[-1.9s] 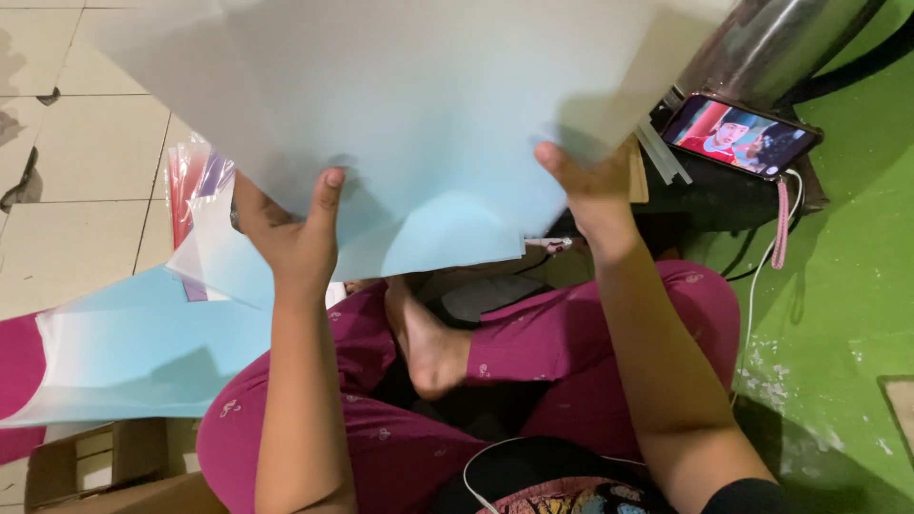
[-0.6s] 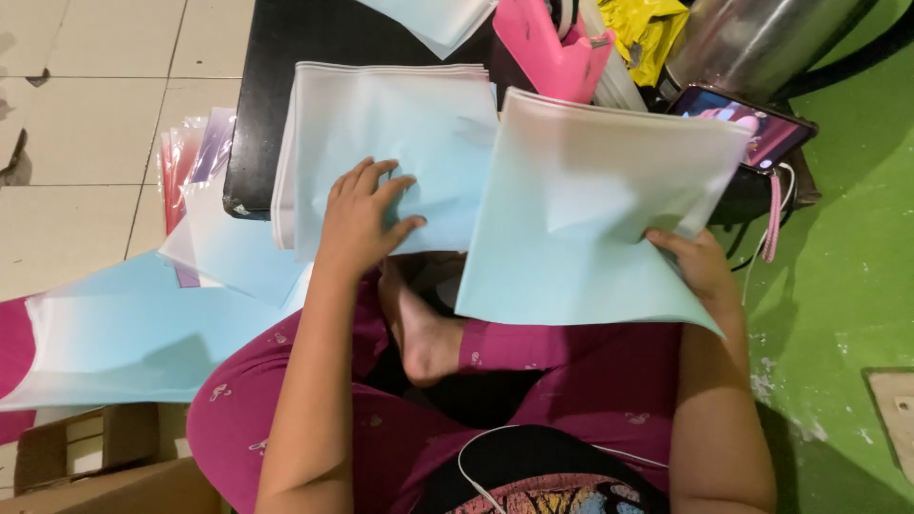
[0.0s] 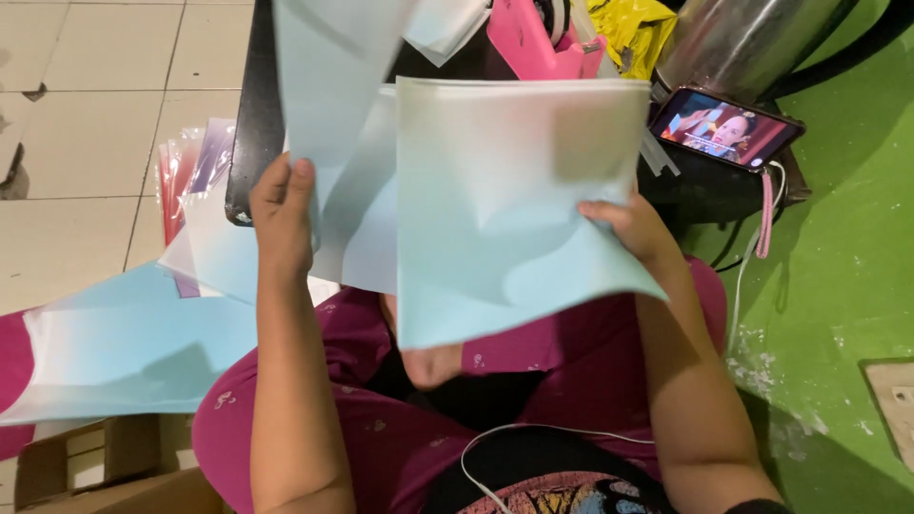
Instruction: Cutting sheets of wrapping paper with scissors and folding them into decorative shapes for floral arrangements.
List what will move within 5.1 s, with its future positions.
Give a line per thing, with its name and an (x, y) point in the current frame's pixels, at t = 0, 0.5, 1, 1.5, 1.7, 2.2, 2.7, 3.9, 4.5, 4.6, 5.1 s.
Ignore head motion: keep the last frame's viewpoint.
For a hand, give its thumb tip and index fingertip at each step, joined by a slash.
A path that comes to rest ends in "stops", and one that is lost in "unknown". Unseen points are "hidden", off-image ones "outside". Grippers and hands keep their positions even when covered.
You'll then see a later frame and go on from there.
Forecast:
stack of blue-white gradient wrapping sheets: (517, 203) (474, 189) (443, 204) (447, 218) (446, 203) (421, 138) outside outside stops
blue-white gradient wrapping sheet: (340, 93) (384, 132) (437, 190) (443, 214) (450, 196) hidden hidden hidden hidden hidden hidden
stack of blue-white gradient wrapping sheets: (364, 221) (364, 221) (364, 221) (364, 221) (364, 221) (364, 221) (364, 221) (364, 221) (373, 171) (363, 179) (339, 188)
red and black scissors: hidden (576, 167) (576, 167) (576, 167) (576, 167) (576, 167) (576, 167) (499, 173) (513, 138) (515, 135) (489, 130)
left hand: (302, 161)/(312, 146) (323, 181)/(351, 165) (331, 187)/(315, 183) (355, 190)/(348, 177) (354, 187)/(359, 176) (283, 186)/(267, 166) outside (184, 372)/(164, 362) (326, 221)/(312, 235) (316, 222)/(290, 242) (275, 247)/(277, 249)
right hand: (577, 205)/(582, 191) (530, 200)/(540, 187) (509, 211)/(514, 200) (510, 226)/(510, 205) (523, 220)/(517, 202) (599, 192)/(533, 193) (555, 193)/(544, 192) (520, 188)/(523, 163) (533, 171)/(544, 157) (536, 173)/(549, 158) (538, 173)/(553, 162)

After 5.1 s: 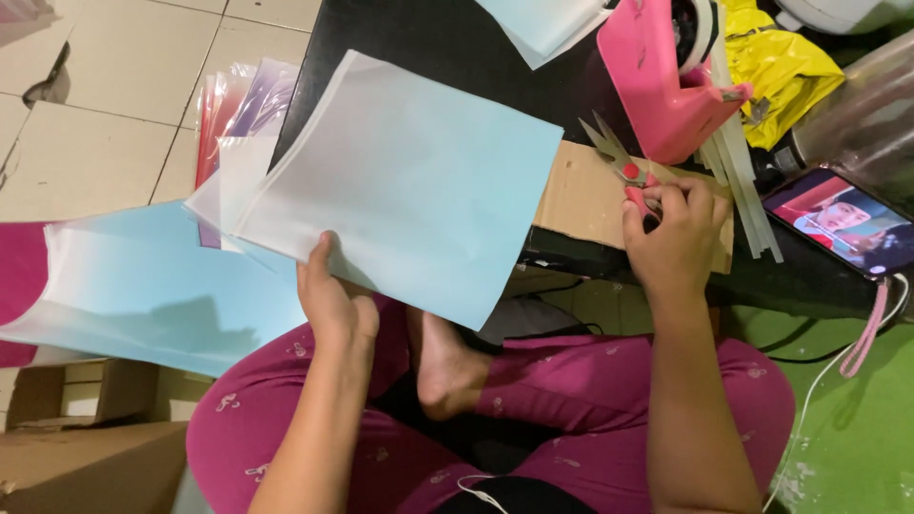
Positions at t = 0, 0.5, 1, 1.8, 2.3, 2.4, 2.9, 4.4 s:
stack of blue-white gradient wrapping sheets: (407, 186) (409, 193) (437, 220) (498, 241) (500, 222) (498, 220) (504, 227) (569, 298)
red and black scissors: (634, 177) (680, 206) stops
left hand: (318, 235)/(318, 233) (319, 231)/(313, 230) (342, 237)/(327, 226) (390, 239)/(382, 231) (374, 219)/(371, 222) (376, 221)/(366, 221) (373, 220)/(377, 216) (362, 297)/(330, 190)
right hand: (626, 207)/(648, 199) (562, 245)/(558, 250) (560, 228)/(544, 220) (587, 218)/(600, 212) (605, 207)/(629, 194) (605, 208)/(630, 192) (595, 212)/(621, 198) (640, 286)/(653, 278)

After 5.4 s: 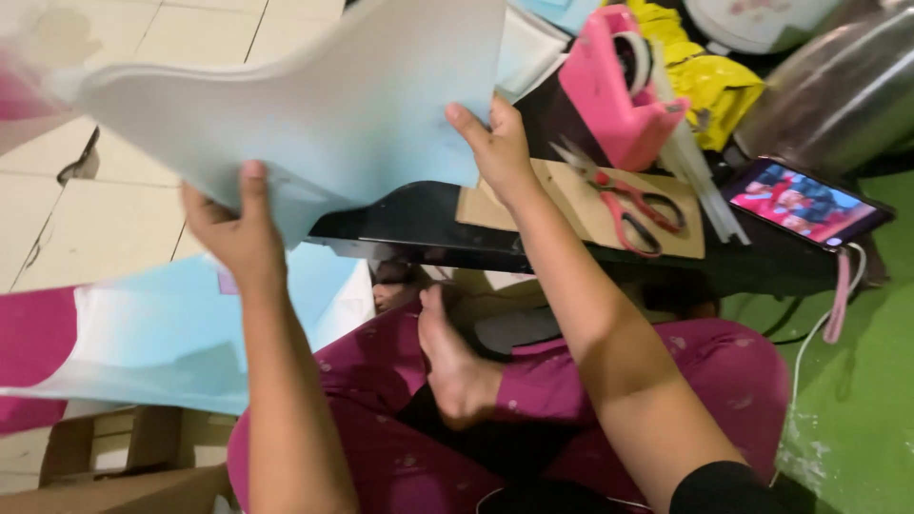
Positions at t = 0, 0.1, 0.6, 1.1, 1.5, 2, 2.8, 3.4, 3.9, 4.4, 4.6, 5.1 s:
stack of blue-white gradient wrapping sheets: (321, 114) (294, 93) (297, 89) (314, 97) (330, 97) (508, 225) (526, 273) (530, 290) (529, 298) (586, 386) (597, 431) (642, 436)
left hand: (251, 167)/(217, 157) (260, 164)/(231, 157) (299, 173)/(288, 182) (306, 171)/(294, 175) (294, 174)/(295, 175) (421, 284)/(397, 292) (433, 306)/(422, 319) (415, 319)/(405, 343) (428, 324)/(417, 343) (546, 429)/(547, 413) (566, 447)/(565, 423) (572, 451)/(573, 423)
right hand: (454, 112)/(451, 104) (443, 118)/(442, 111) (437, 95)/(445, 77) (448, 96)/(445, 76) (499, 96)/(496, 89) (609, 284)/(607, 247) (639, 272)/(642, 257) (651, 284)/(656, 277) (648, 274)/(672, 250) (678, 384)/(713, 356) (703, 394)/(739, 380) (730, 402)/(778, 391)

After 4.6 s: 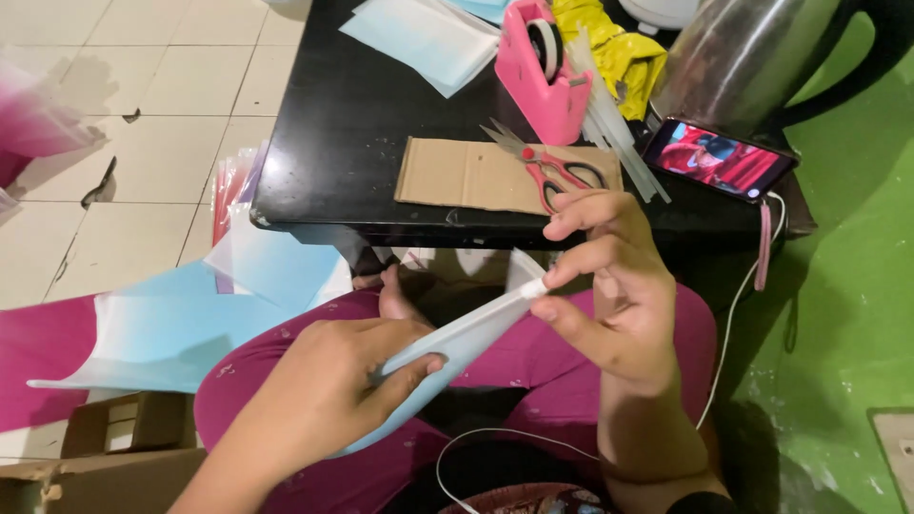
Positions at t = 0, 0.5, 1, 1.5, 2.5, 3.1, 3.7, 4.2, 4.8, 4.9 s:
stack of blue-white gradient wrapping sheets: (446, 350) (487, 353) (488, 344) (485, 343) (487, 345) (487, 344) (478, 353) (415, 321) (329, 294) (337, 297)
left hand: (429, 370)/(433, 353) (433, 373)/(441, 353) (435, 363)/(431, 344) (437, 375)/(436, 353) (438, 375)/(435, 351) (441, 373)/(437, 352) (427, 374)/(438, 354) (348, 340)/(348, 344) (214, 357)/(213, 347) (214, 364)/(218, 344)
right hand: (534, 310)/(552, 290) (559, 316)/(590, 297) (556, 328)/(557, 293) (558, 325)/(563, 311) (562, 330)/(566, 311) (563, 327)/(571, 311) (546, 323)/(553, 281) (571, 315)/(545, 248) (568, 293)/(558, 242) (561, 299)/(548, 245)

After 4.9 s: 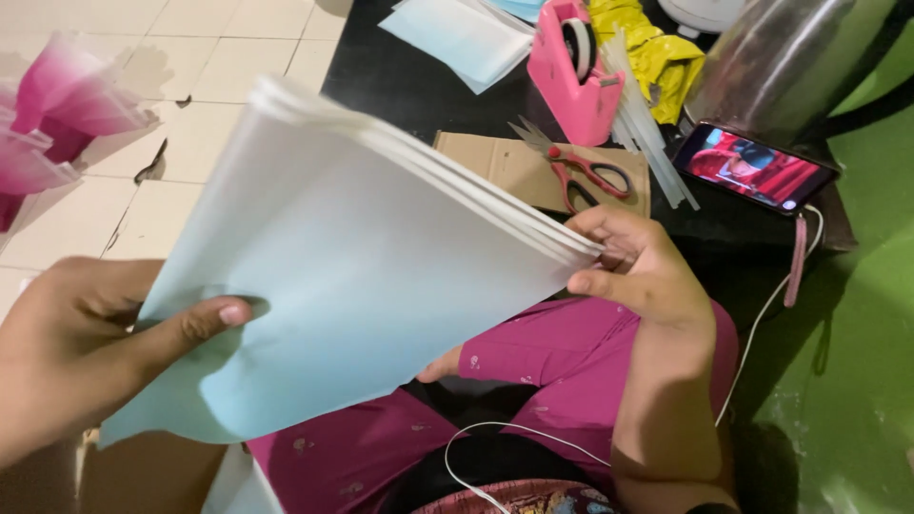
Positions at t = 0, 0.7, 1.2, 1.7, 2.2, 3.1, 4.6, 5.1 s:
stack of blue-white gradient wrapping sheets: (350, 271) (378, 209) (377, 291) (358, 329) (354, 321) (408, 379) (394, 354) (275, 327)
left hand: (230, 325)/(237, 307) (265, 292)/(264, 287) (243, 352)/(237, 352) (249, 384)/(248, 376) (250, 389)/(252, 386) (371, 403)/(344, 409) (354, 353)/(367, 326) (213, 320)/(204, 281)
right hand: (574, 292)/(566, 236) (563, 260)/(573, 204) (594, 269)/(612, 240) (560, 291)/(587, 256) (563, 291)/(589, 246) (521, 337)/(535, 297) (551, 325)/(506, 338) (512, 351)/(505, 345)

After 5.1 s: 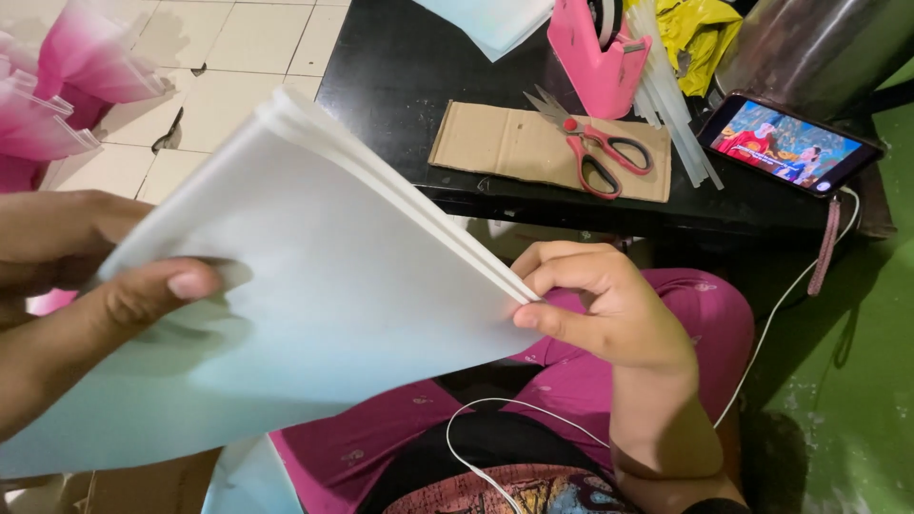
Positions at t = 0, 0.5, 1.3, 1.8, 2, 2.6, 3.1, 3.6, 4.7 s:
stack of blue-white gradient wrapping sheets: (278, 300) (263, 279) (253, 277) (273, 245) (284, 244) (461, 304) (437, 326) (425, 185) (456, 208)
left hand: (215, 292)/(206, 253) (193, 261)/(164, 223) (182, 249)/(164, 238) (168, 231)/(179, 222) (153, 225)/(176, 219) (416, 334)/(437, 323) (399, 312)/(395, 304) (324, 199)/(316, 221) (373, 238)/(372, 229)
right hand: (523, 326)/(515, 320) (524, 310)/(534, 289) (529, 304)/(529, 262) (555, 258)/(564, 242) (556, 261)/(557, 202) (518, 281)/(515, 249) (554, 262)/(542, 228) (597, 197)/(567, 163) (539, 220)/(542, 215)

